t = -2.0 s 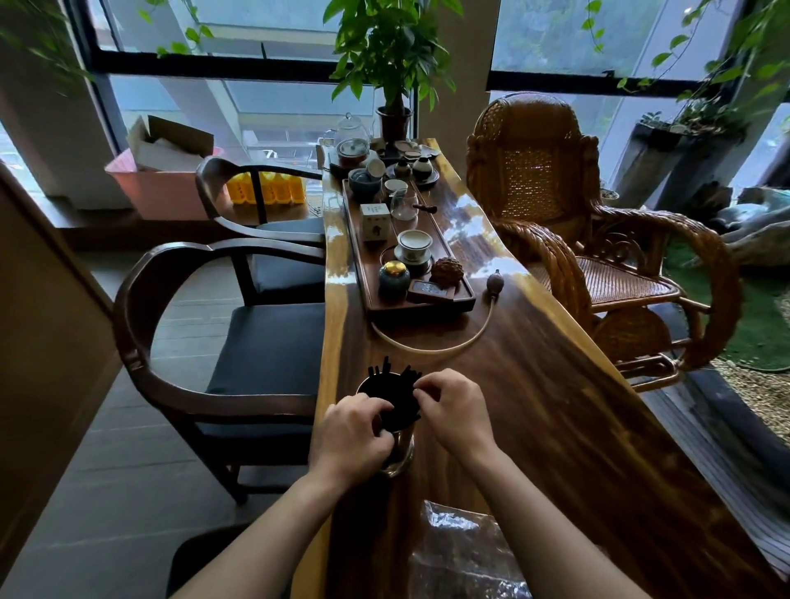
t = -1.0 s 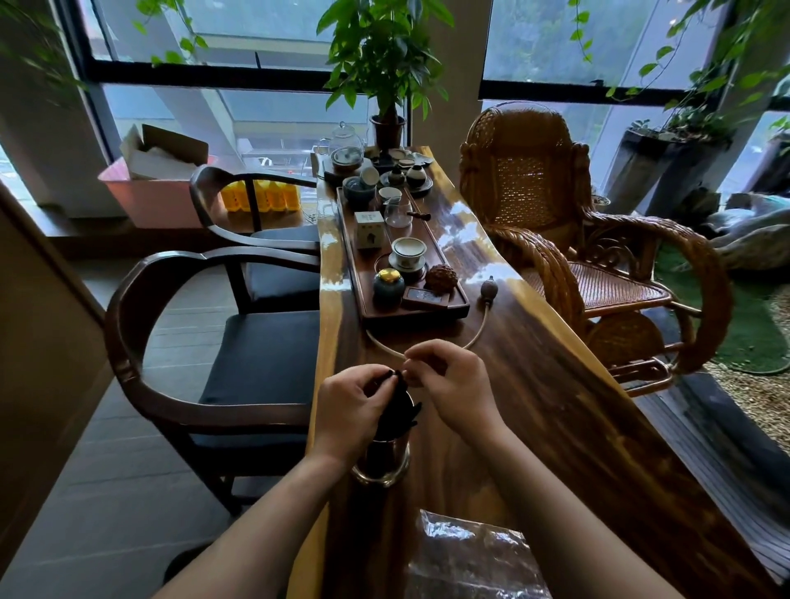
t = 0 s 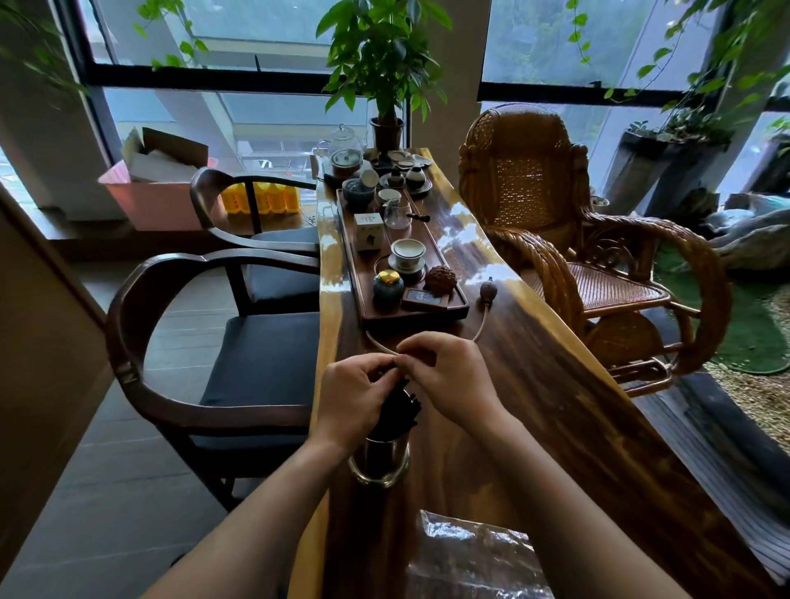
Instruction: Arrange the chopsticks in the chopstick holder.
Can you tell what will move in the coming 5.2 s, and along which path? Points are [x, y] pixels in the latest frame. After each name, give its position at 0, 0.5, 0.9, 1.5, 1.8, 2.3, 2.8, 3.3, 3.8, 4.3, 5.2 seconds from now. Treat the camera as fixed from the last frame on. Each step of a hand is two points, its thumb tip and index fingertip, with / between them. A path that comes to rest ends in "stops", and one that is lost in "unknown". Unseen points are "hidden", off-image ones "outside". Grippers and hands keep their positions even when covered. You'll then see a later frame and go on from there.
small bunch of black chopsticks: [391, 385] [383, 377] [381, 377] [385, 367] [376, 371] [354, 354] [315, 338] [353, 353] [359, 358] [359, 347] [353, 344]
left hand: [405, 369]/[409, 354] [390, 373]/[390, 361] [390, 373]/[390, 361] [400, 358]/[402, 346] [383, 353]/[387, 344] [364, 358]/[368, 354] [252, 334]/[257, 329] [301, 364]/[301, 364] [348, 351]/[351, 341] [353, 347]/[359, 339] [304, 343]/[308, 345]
right hand: [400, 358]/[397, 348] [408, 399]/[415, 401] [414, 384]/[413, 384] [396, 344]/[397, 341] [374, 339]/[379, 334] [372, 348]/[370, 339] [434, 353]/[425, 337] [405, 380]/[400, 334] [388, 350]/[385, 349] [372, 360]/[375, 372] [446, 356]/[426, 356]

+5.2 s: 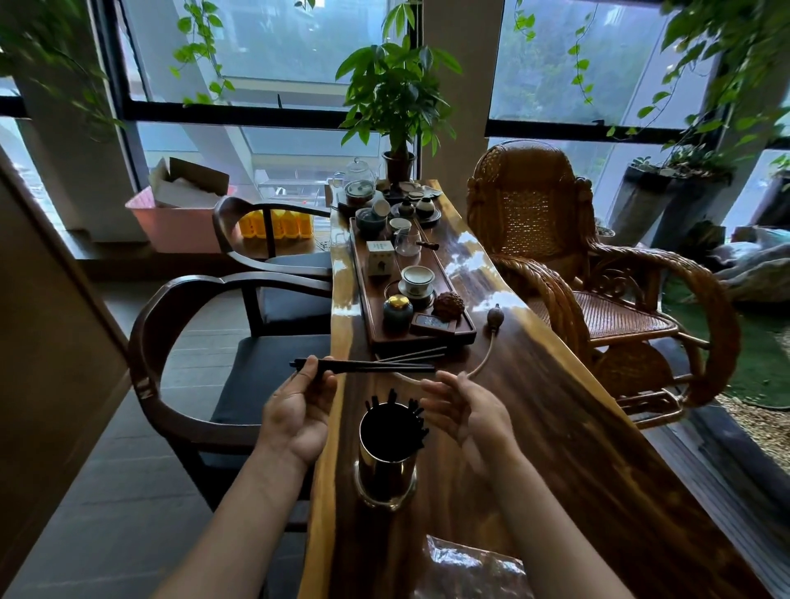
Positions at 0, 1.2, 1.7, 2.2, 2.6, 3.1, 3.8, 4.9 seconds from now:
bundle of black chopsticks: [396, 421] [396, 421] [396, 421] [376, 416] [386, 414] [395, 412] [386, 396] [384, 406]
small bunch of black chopsticks: [365, 364] [431, 378] [397, 391] hidden hidden hidden hidden hidden
left hand: [320, 362]/[325, 364] [383, 438]/[365, 405] [397, 462]/[374, 408] [397, 452]/[371, 403] [405, 465]/[368, 401] [394, 430]/[376, 400] [390, 414]/[395, 403] [373, 412]/[372, 400]
right hand: [454, 378]/[434, 378] [424, 361]/[426, 364] [392, 396]/[401, 363] [374, 394]/[385, 347] [407, 391]/[403, 366] [402, 445]/[408, 413] [382, 418]/[384, 404] [403, 403]/[400, 402]

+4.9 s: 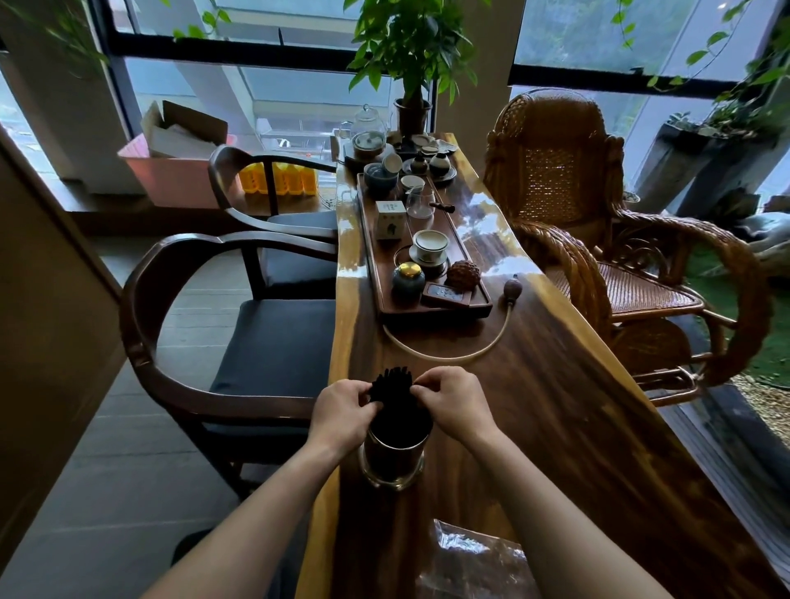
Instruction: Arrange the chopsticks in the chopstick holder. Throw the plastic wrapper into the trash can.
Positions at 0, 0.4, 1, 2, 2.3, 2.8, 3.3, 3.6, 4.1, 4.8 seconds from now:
clear plastic wrapper: [476, 563] [476, 563] [476, 563] [476, 563] [476, 563] [476, 563] [476, 563] [476, 563] [476, 563] outside
left hand: [382, 395]/[381, 381] [381, 400]/[383, 389] [395, 398]/[393, 389] [371, 393]/[370, 391] [378, 386]/[375, 397] [383, 413]/[367, 375] [382, 412]/[366, 374] [370, 416]/[358, 378] [374, 494]/[368, 463] outside
right hand: [415, 387]/[412, 385] [411, 395]/[419, 362] [397, 399]/[393, 385] [419, 386]/[418, 376] [421, 383]/[414, 378] [426, 393]/[423, 388] [424, 394]/[425, 359] [442, 399]/[444, 370] [484, 489]/[482, 471] [533, 582]/[526, 576]

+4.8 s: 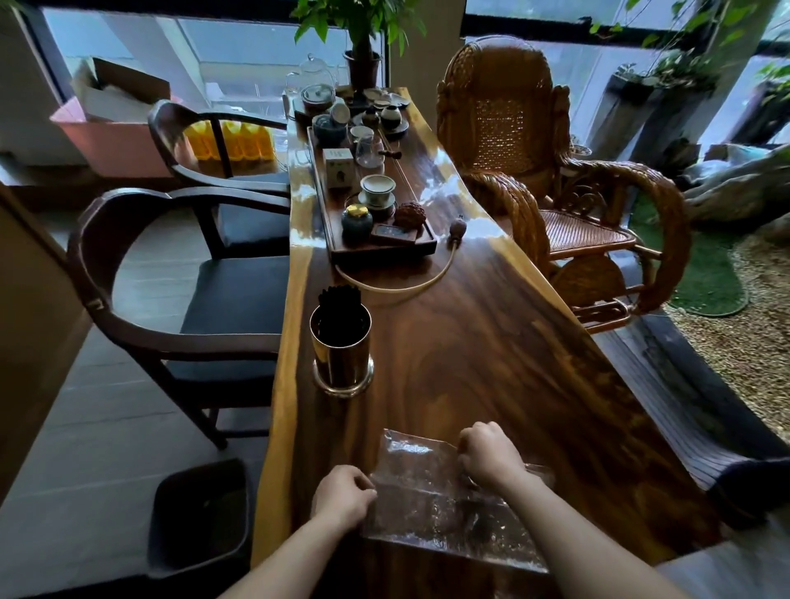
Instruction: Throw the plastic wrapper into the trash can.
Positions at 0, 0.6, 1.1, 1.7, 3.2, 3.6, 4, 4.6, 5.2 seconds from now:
clear plastic wrapper: [451, 500] [429, 433] [429, 429] [393, 443] [168, 470] [171, 478] [179, 481] [177, 497] [185, 501]
left hand: [378, 488]/[373, 488] [412, 435]/[400, 434] [384, 425]/[394, 402] [348, 414]/[347, 395] [125, 521]/[116, 508] [135, 518]/[128, 512] [153, 511]/[137, 505] [161, 516]/[159, 510] [181, 518]/[158, 506]
right hand: [462, 452]/[458, 450] [461, 412]/[462, 413] [472, 415]/[465, 400] [419, 404]/[415, 394] [263, 419]/[265, 389] [271, 427]/[282, 394] stops

